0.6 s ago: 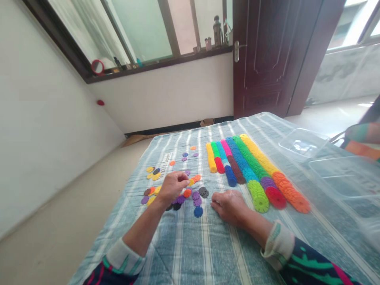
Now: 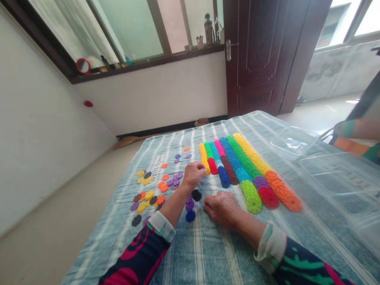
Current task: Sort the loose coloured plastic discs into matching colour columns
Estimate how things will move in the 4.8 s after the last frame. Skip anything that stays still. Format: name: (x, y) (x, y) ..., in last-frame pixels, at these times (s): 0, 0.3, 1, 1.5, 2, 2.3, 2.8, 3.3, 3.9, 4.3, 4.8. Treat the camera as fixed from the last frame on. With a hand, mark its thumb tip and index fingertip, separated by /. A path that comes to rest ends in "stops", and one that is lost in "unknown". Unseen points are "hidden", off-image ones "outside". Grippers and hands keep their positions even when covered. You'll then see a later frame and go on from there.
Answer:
yellow plastic disc: (140, 210) (140, 210) (140, 210) (140, 210) (140, 212) (138, 210) (185, 185) (207, 173) stops
left hand: (205, 171)/(206, 172) (203, 170)/(204, 171) (142, 196)/(141, 199) (142, 211)/(141, 214) (142, 210)/(139, 212) (141, 207)/(137, 210) (185, 185)/(182, 187) (207, 172)/(206, 172) (206, 172)/(205, 172) (206, 173)/(203, 172) (198, 172)/(196, 173)

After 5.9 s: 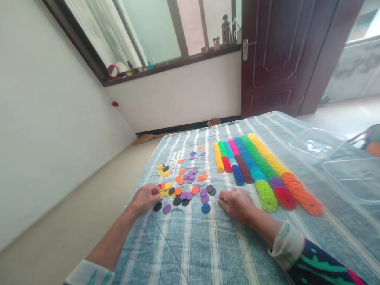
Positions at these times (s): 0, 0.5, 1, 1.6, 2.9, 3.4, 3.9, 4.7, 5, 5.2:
yellow plastic disc: (162, 194) (196, 179) (221, 169) (222, 169) (221, 170) (221, 170) (221, 170) hidden hidden hidden
yellow plastic disc: hidden hidden (169, 184) (169, 184) (169, 184) (169, 186) (181, 179) (221, 169) stops
left hand: (163, 197)/(159, 198) (195, 179)/(193, 180) (220, 168)/(219, 168) (220, 170)/(218, 169) (166, 183)/(165, 186) (169, 188)/(167, 190) (182, 179)/(179, 180) (218, 169)/(218, 170) (221, 171)/(220, 167) (221, 170)/(221, 166)

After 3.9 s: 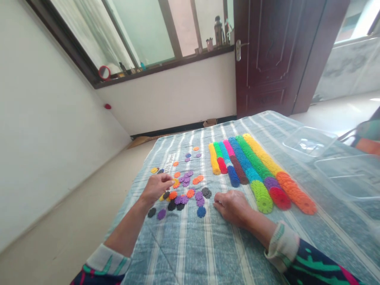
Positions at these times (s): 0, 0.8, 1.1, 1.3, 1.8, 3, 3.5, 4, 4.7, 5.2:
yellow plastic disc: (176, 184) (217, 171) stops
yellow plastic disc: hidden hidden hidden hidden hidden (164, 188) (164, 188) (164, 188) (161, 188) (209, 175)
left hand: (176, 183)/(174, 185) (213, 171)/(214, 172) (217, 173)/(216, 169) (217, 172)/(216, 168) (216, 172)/(217, 168) (201, 175)/(202, 173) (152, 195)/(153, 198) (164, 189)/(161, 192) (163, 186)/(159, 187) (208, 175)/(206, 176)

